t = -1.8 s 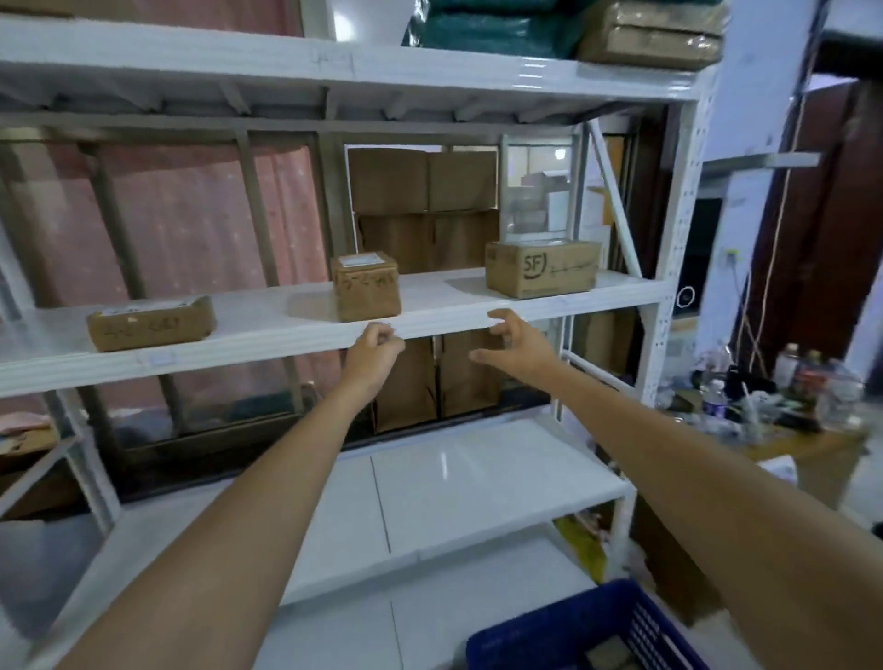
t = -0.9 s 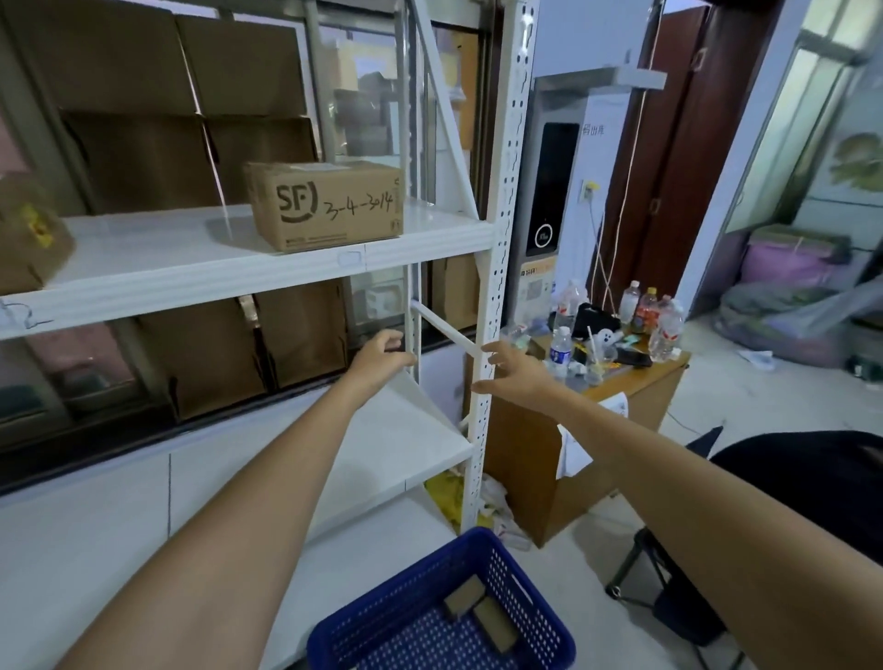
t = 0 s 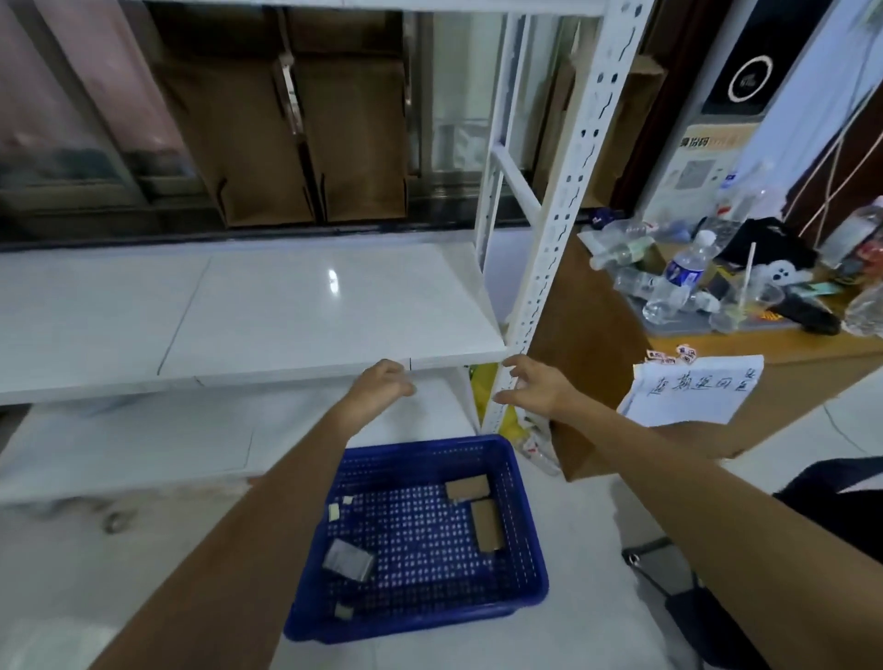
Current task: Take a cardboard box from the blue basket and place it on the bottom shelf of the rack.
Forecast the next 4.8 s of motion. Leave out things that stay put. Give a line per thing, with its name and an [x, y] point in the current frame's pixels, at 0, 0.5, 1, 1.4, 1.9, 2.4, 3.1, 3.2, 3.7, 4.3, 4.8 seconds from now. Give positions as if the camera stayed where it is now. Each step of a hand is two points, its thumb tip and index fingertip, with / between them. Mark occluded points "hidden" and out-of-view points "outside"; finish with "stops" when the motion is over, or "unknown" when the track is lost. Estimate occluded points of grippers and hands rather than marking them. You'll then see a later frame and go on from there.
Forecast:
small cardboard box marked 4-3-3007: [349, 561] [349, 561] [354, 567] [357, 561] [397, 495] [415, 385] [503, 21] [477, 18] outside outside outside
left hand: [416, 387]/[406, 370] [363, 511]/[356, 502] [340, 546]/[342, 549] [347, 544]/[348, 547] [371, 490]/[369, 491] [377, 383]/[374, 379] outside outside outside outside outside
right hand: [490, 397]/[502, 365] [405, 508]/[414, 485] [376, 544]/[378, 543] [371, 547]/[374, 539] [405, 481]/[414, 470] [429, 368]/[440, 366] outside outside outside outside outside

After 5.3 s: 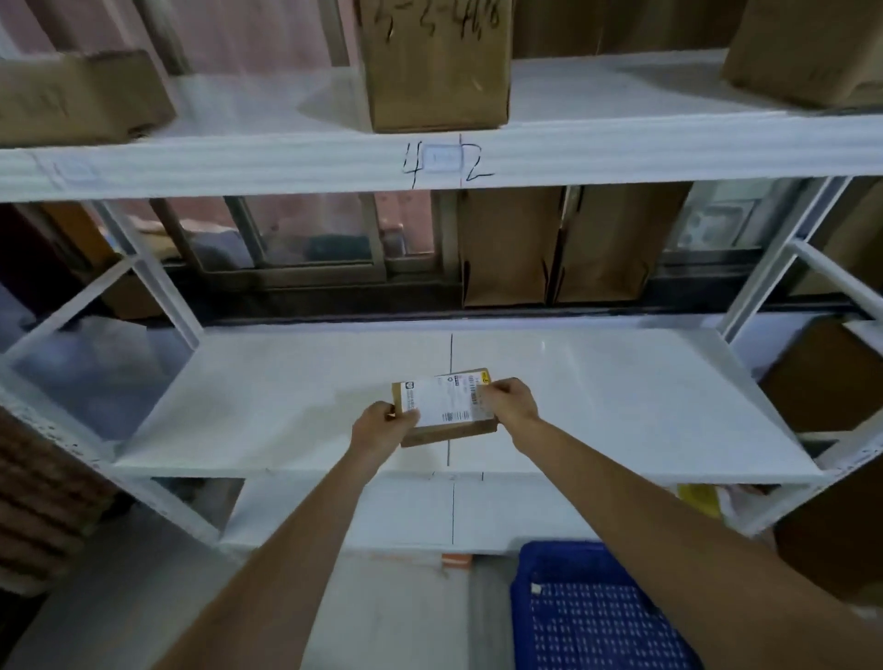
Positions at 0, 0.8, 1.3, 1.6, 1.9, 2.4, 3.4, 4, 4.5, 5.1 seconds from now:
small cardboard box marked 4-3-3007: [446, 406] [447, 450] stops
left hand: [415, 409]/[405, 419] [418, 448]/[418, 453] [411, 433]/[401, 429] [444, 403]/[436, 400] [558, 408]/[550, 394] outside/[869, 527] [852, 580]/[812, 560] [787, 650]/[782, 653] [706, 651]/[712, 651] [694, 646]/[693, 663]
right hand: [482, 387]/[487, 389] [475, 453]/[477, 445] [483, 444]/[499, 432] [536, 439]/[550, 425] [653, 462]/[667, 441] outside outside [823, 654]/[812, 625] [722, 640]/[724, 626] [698, 643]/[701, 643]

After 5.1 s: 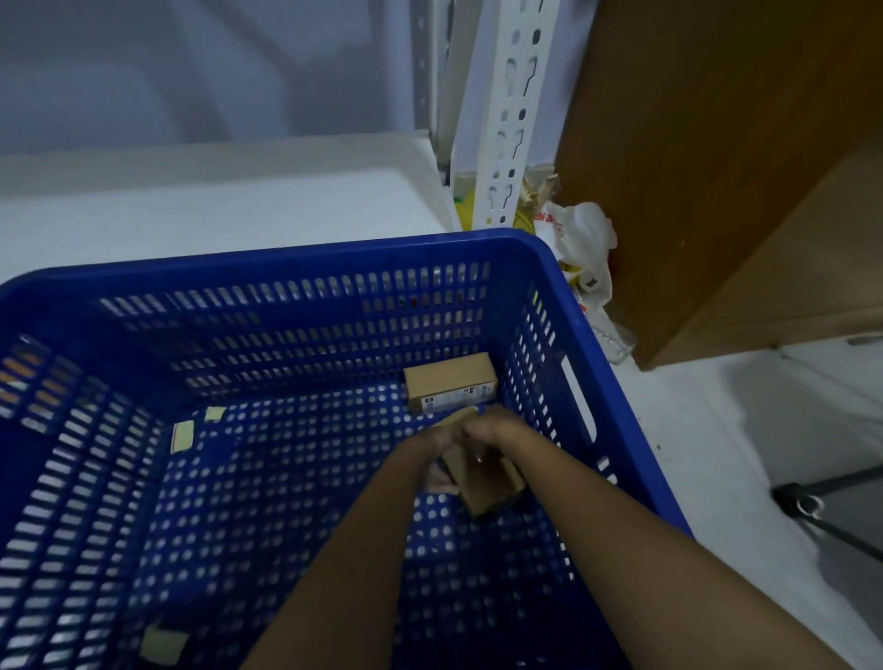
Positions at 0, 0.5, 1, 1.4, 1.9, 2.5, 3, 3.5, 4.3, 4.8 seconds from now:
small cardboard box marked 4-2-2009: [480, 470] [473, 426] hidden hidden hidden hidden hidden hidden hidden hidden
left hand: [458, 437]/[457, 465] [400, 416]/[419, 425] unknown
right hand: [464, 430]/[478, 433] [440, 440]/[478, 381] unknown

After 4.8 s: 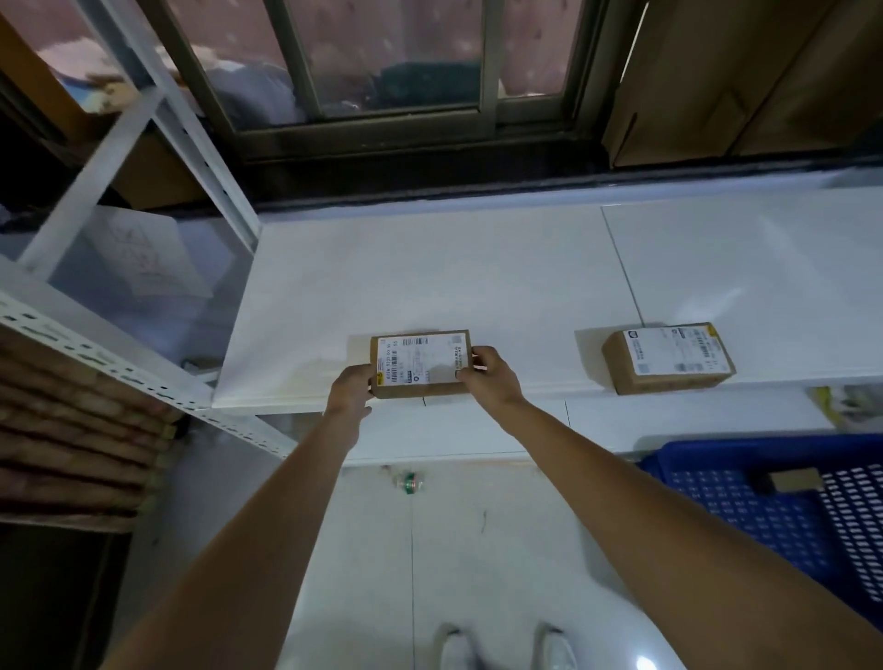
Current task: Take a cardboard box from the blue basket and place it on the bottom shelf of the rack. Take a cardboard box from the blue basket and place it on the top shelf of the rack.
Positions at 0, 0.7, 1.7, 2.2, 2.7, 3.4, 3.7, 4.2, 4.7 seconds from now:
small cardboard box marked 2-3-8160: [795, 481] [795, 481] [795, 481] [795, 481] [795, 481] [795, 481] [795, 481] [794, 489] [860, 488]
left hand: [375, 369]/[383, 373] [371, 332]/[369, 327] outside outside outside outside [808, 485]/[812, 493] [776, 480]/[764, 482] [833, 483]/[844, 491]
right hand: [461, 373]/[467, 353] [507, 359]/[512, 335] outside outside outside outside [847, 478]/[843, 465] [817, 482]/[813, 478] [882, 471]/[881, 468]

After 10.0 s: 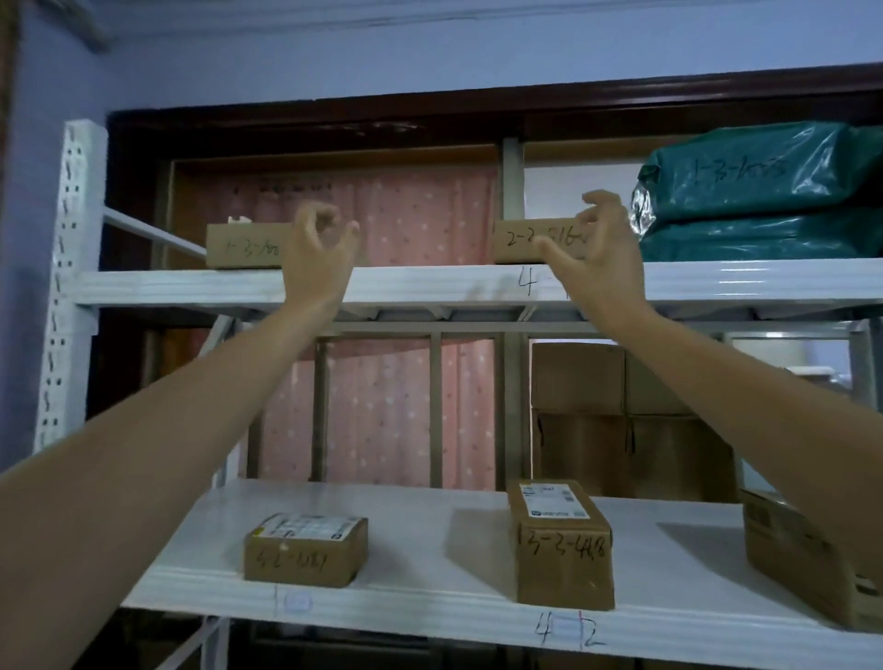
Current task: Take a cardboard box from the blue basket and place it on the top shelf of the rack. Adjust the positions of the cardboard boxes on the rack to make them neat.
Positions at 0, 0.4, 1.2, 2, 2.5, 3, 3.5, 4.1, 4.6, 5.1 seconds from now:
flat cardboard box marked 1-3-1002: [252, 246] [252, 246] [284, 245] [279, 247] [279, 247] [279, 247] [279, 247] [279, 247] hidden hidden
left hand: [353, 223]/[338, 217] [195, 227]/[181, 234] [223, 245]/[223, 275] [210, 215]/[210, 232] [488, 228]/[475, 255] [502, 240]/[475, 270] [505, 244]/[474, 263] [388, 362]/[382, 348] [248, 538]/[245, 535] [253, 556]/[247, 550]
right hand: [542, 235]/[582, 197] [328, 245]/[370, 227] [314, 247]/[352, 269] [335, 245]/[364, 240] [597, 208]/[624, 217] [588, 235]/[624, 265] [584, 237]/[617, 264] [479, 316]/[512, 299] [341, 554]/[380, 532] [335, 561]/[376, 557]

